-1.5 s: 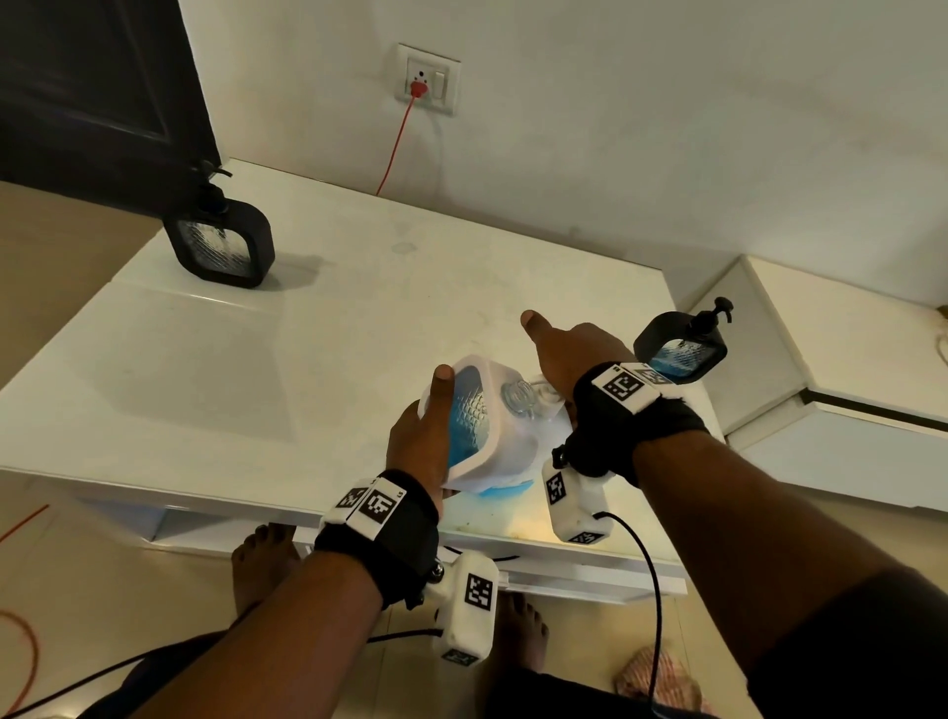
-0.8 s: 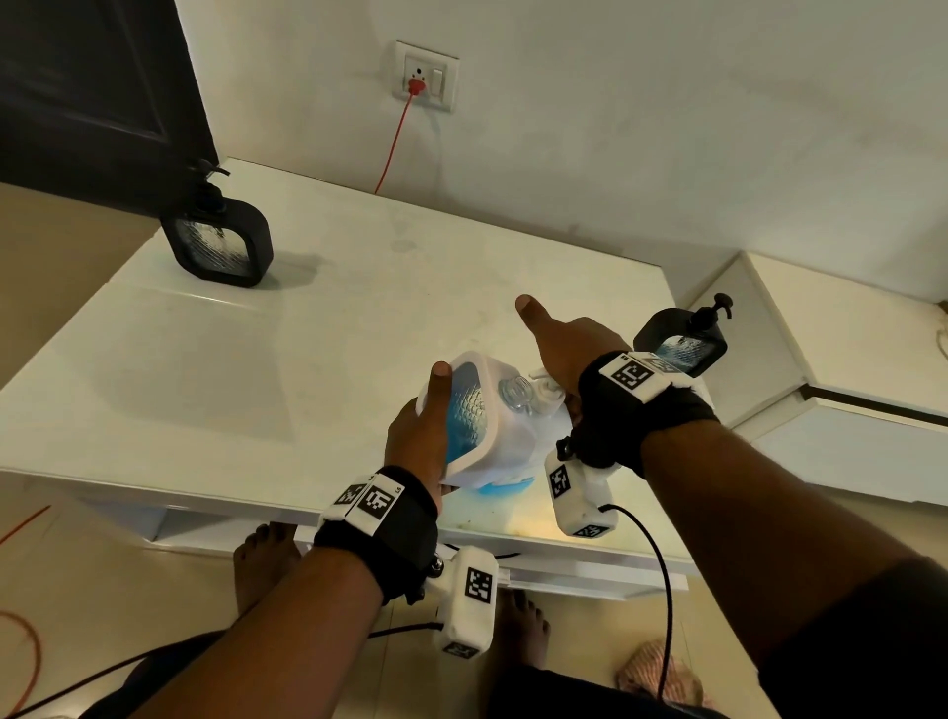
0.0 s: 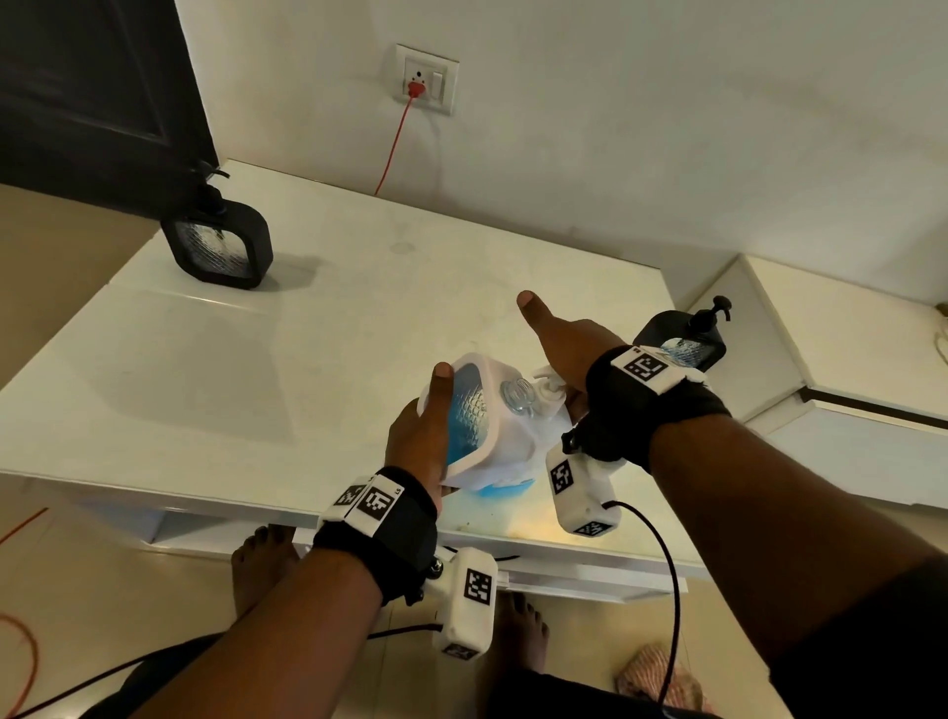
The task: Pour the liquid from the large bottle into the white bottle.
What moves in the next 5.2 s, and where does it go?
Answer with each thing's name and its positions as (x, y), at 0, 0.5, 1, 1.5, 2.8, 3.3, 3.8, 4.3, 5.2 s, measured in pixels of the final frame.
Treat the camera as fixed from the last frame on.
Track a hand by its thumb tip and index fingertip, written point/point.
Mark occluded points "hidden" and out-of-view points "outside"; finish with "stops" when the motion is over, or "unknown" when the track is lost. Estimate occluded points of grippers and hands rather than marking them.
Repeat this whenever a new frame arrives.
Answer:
right hand: (523, 292)/(546, 369) (529, 320)/(552, 365) (527, 293)/(549, 367) (525, 318)/(552, 361) (533, 323)/(557, 355) (522, 301)/(548, 366) (530, 317)/(555, 364) (527, 305)/(549, 367) (524, 300)/(550, 366)

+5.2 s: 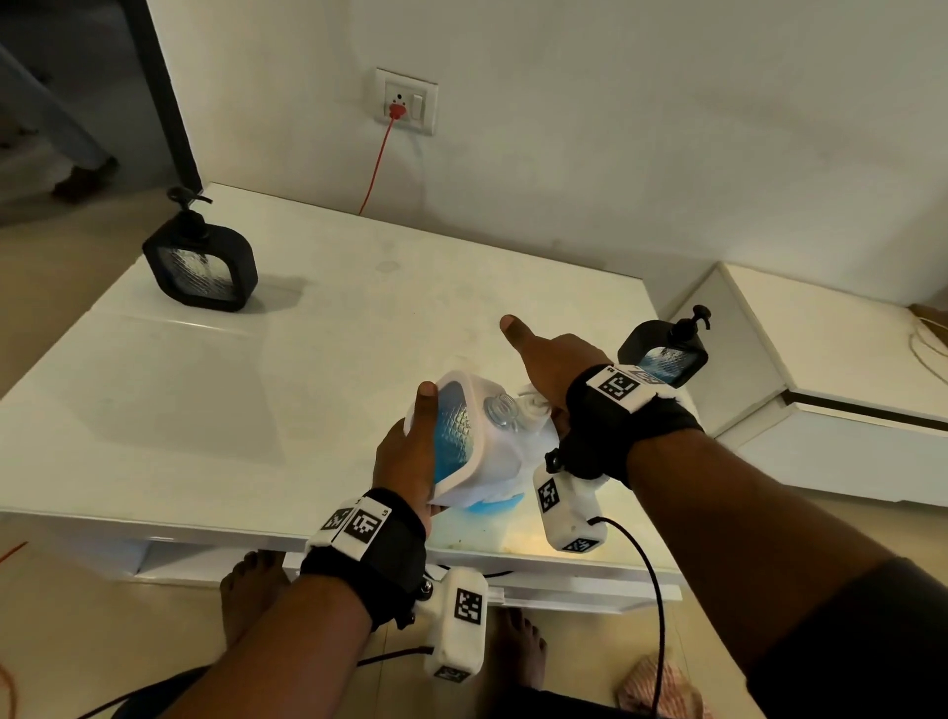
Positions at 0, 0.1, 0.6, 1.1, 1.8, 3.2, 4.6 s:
right hand: (507, 316)/(535, 381) (507, 319)/(534, 381) (514, 334)/(541, 376) (505, 325)/(535, 384) (503, 325)/(534, 386) (512, 332)/(535, 377) (510, 324)/(538, 385)

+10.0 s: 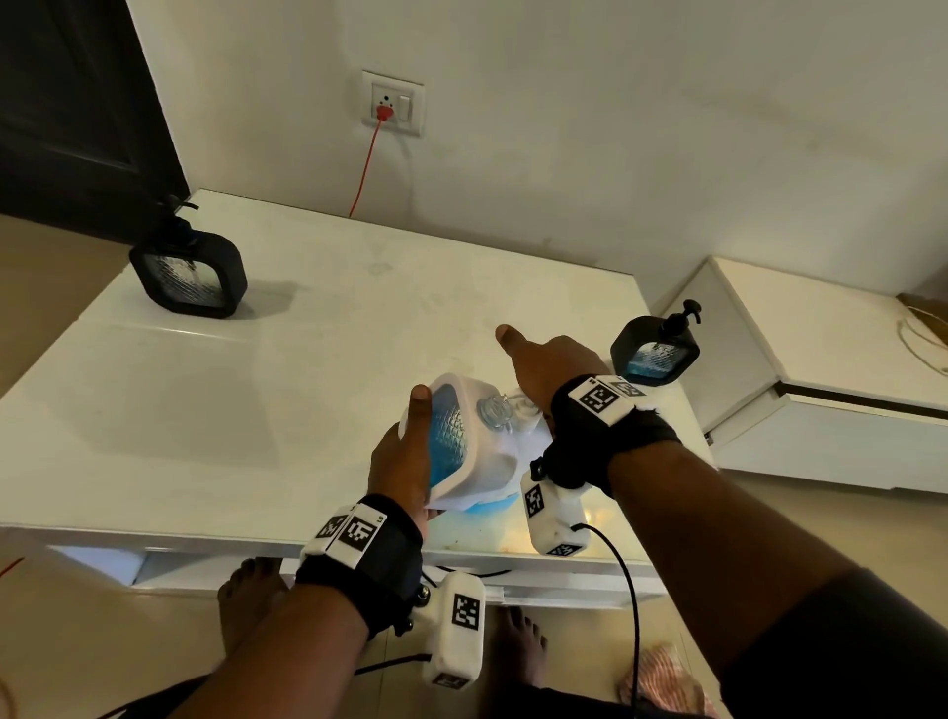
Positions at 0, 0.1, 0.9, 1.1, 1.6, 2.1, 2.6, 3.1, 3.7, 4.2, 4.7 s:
right hand: (503, 327)/(526, 381) (504, 331)/(526, 382) (499, 322)/(525, 380) (504, 331)/(527, 378) (498, 311)/(523, 383) (503, 327)/(525, 380) (500, 308)/(523, 382) (504, 331)/(531, 379) (503, 305)/(523, 383) (507, 330)/(530, 376) (522, 283)/(522, 382)

